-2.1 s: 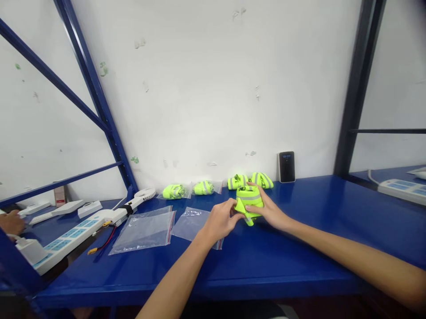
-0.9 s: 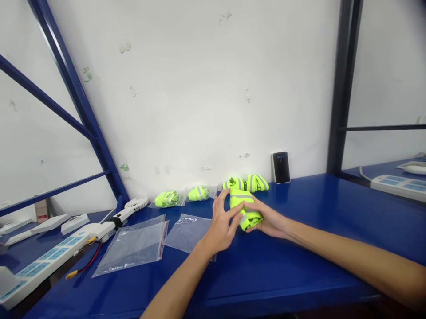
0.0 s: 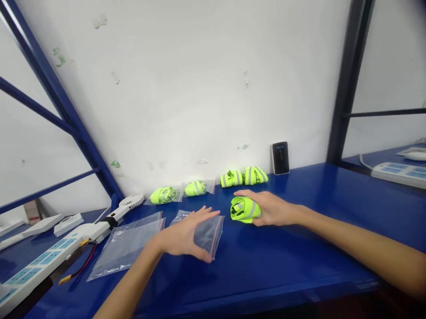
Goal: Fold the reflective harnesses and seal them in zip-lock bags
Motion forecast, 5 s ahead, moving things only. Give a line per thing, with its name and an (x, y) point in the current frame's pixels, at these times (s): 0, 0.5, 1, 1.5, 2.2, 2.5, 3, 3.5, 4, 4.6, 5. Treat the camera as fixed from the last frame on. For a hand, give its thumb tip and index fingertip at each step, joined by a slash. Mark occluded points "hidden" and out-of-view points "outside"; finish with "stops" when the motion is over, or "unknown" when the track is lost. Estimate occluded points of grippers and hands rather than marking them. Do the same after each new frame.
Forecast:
neon reflective harness: (245, 209) (238, 209) (233, 211) (232, 209) (236, 206) (231, 209) (217, 216) (220, 210) (224, 209) (230, 214) (229, 216)
clear zip-lock bag: (203, 232) (205, 223) (209, 225) (210, 228) (206, 211) (206, 211) (213, 215) (223, 207) (227, 204) (232, 210) (231, 213)
left hand: (210, 257)/(218, 210) (233, 234)/(232, 197) (241, 220)/(233, 189) (232, 209)/(228, 188) (235, 222)/(228, 192) (233, 221)/(226, 195) (236, 222)/(237, 201) (229, 207)/(223, 205) (213, 196)/(214, 201) (220, 201)/(224, 207) (222, 204)/(222, 214)
right hand: (255, 219)/(234, 196) (246, 210)/(237, 205) (244, 206)/(233, 202) (242, 214)/(227, 198) (237, 216)/(235, 196) (238, 221)/(229, 200) (237, 217)/(231, 216) (240, 209)/(235, 195) (246, 195)/(244, 203) (241, 206)/(240, 209) (239, 212)/(235, 212)

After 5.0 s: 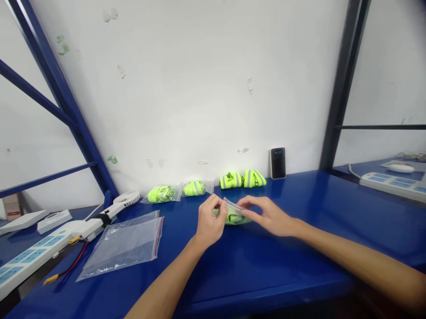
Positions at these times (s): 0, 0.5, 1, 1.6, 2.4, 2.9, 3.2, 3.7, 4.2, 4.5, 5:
neon reflective harness: (232, 216) (233, 219) (234, 221) (235, 222) (235, 220) (236, 219) (235, 219) (233, 220) (233, 218) (228, 215) (221, 221)
clear zip-lock bag: (232, 214) (233, 217) (233, 219) (234, 220) (235, 218) (236, 218) (235, 218) (234, 219) (233, 216) (229, 213) (223, 220)
left hand: (226, 204)/(225, 214) (234, 212)/(234, 213) (237, 212)/(237, 214) (236, 212)/(237, 216) (232, 209)/(233, 210) (236, 212)/(237, 212) (236, 211)/(238, 211) (237, 214)/(238, 216) (232, 211)/(231, 216) (217, 203)/(217, 208) (221, 244)/(219, 206)
right hand: (243, 212)/(238, 212) (240, 211)/(241, 214) (242, 213)/(240, 214) (243, 213)/(239, 215) (241, 214)/(236, 213) (242, 213)/(237, 213) (241, 212)/(236, 212) (240, 215)/(240, 217) (243, 213)/(245, 215) (246, 205)/(249, 209) (246, 204)/(244, 207)

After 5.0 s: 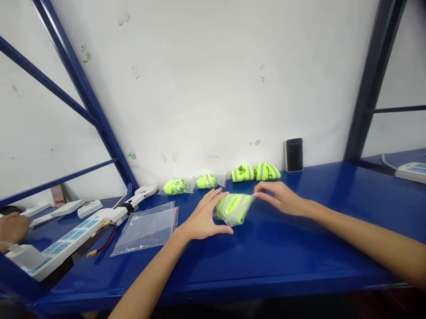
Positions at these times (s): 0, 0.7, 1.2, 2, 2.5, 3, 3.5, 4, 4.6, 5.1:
neon reflective harness: (234, 209) (194, 175) stops
clear zip-lock bag: (236, 208) (196, 174) stops
neon reflective harness with black buckle: (243, 174) (243, 174) (239, 180) (239, 205) (234, 198) (249, 226) (252, 236) (251, 238) (250, 234) (254, 234)
left hand: (233, 232)/(231, 197) (201, 183)/(202, 168) (217, 193)/(223, 188) (225, 201)/(229, 197) (222, 176)/(225, 176) (223, 194)/(224, 192) (226, 195)/(230, 185) (226, 190)/(226, 179) (228, 188)/(233, 192) (238, 202)/(239, 193)
right hand: (259, 194)/(257, 198) (251, 172)/(246, 168) (240, 189)/(233, 176) (247, 199)/(239, 195) (246, 215)/(236, 195) (259, 203)/(246, 197) (251, 214)/(235, 188) (249, 189)/(245, 179) (248, 208)/(237, 186) (248, 195)/(240, 192)

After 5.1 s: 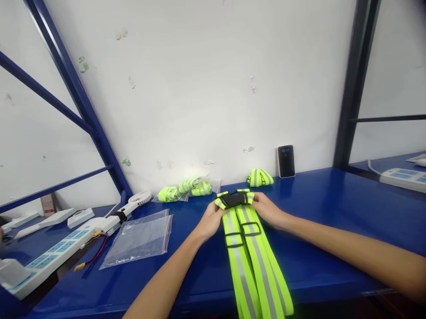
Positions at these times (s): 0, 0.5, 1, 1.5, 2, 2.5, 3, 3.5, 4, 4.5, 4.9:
neon reflective harness with black buckle: (246, 241) (242, 240) (242, 242) (241, 243) (241, 243) (242, 243) (236, 238) (242, 239) (241, 238) (243, 240) (246, 241)
left hand: (231, 209)/(232, 199) (229, 209)/(229, 200) (230, 213)/(229, 199) (231, 210)/(228, 200) (234, 212)/(230, 201) (236, 213)/(230, 203) (231, 210)/(226, 199) (229, 212)/(224, 194) (233, 207)/(226, 191) (233, 205)/(225, 195) (234, 207)/(228, 203)
right hand: (240, 202)/(234, 199) (235, 205)/(230, 200) (234, 207)/(231, 201) (237, 210)/(228, 204) (239, 209)/(229, 202) (237, 211)/(228, 202) (235, 213)/(229, 204) (237, 207)/(228, 201) (238, 204)/(232, 195) (236, 209)/(233, 195) (241, 213)/(237, 193)

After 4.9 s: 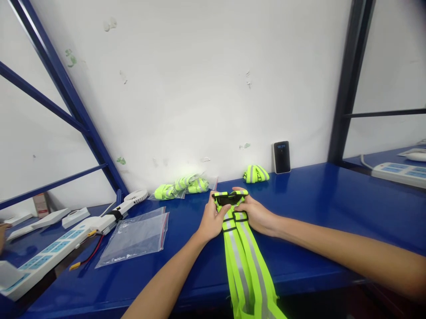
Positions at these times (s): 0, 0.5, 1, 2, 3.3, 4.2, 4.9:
left hand: (229, 205)/(224, 200) (228, 203)/(223, 201) (226, 209)/(219, 193) (224, 198)/(219, 189) (225, 200)/(217, 190) (226, 207)/(220, 200) (232, 206)/(226, 193)

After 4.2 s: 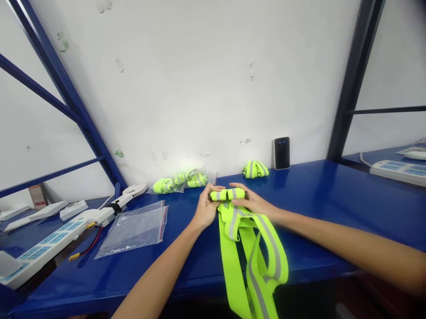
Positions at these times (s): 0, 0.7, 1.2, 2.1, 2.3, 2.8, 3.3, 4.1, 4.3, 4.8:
neon reflective harness with black buckle: (244, 230) (238, 226) (239, 225) (235, 216) (237, 219) (240, 222) (238, 220) (244, 222) (241, 218) (241, 217)
left hand: (225, 201)/(219, 194) (231, 200)/(225, 187) (232, 201)/(223, 188) (218, 188)/(217, 182) (221, 189)/(220, 184) (224, 192)/(223, 188) (223, 190)/(225, 188) (228, 193)/(226, 187) (224, 189)/(222, 185) (220, 188)/(222, 186)
right hand: (232, 199)/(227, 187) (234, 205)/(230, 182) (231, 202)/(231, 180) (231, 199)/(227, 192) (230, 202)/(224, 193) (234, 204)/(224, 195) (232, 200)/(226, 188) (237, 195)/(231, 186) (241, 192)/(239, 188) (239, 195)/(233, 197)

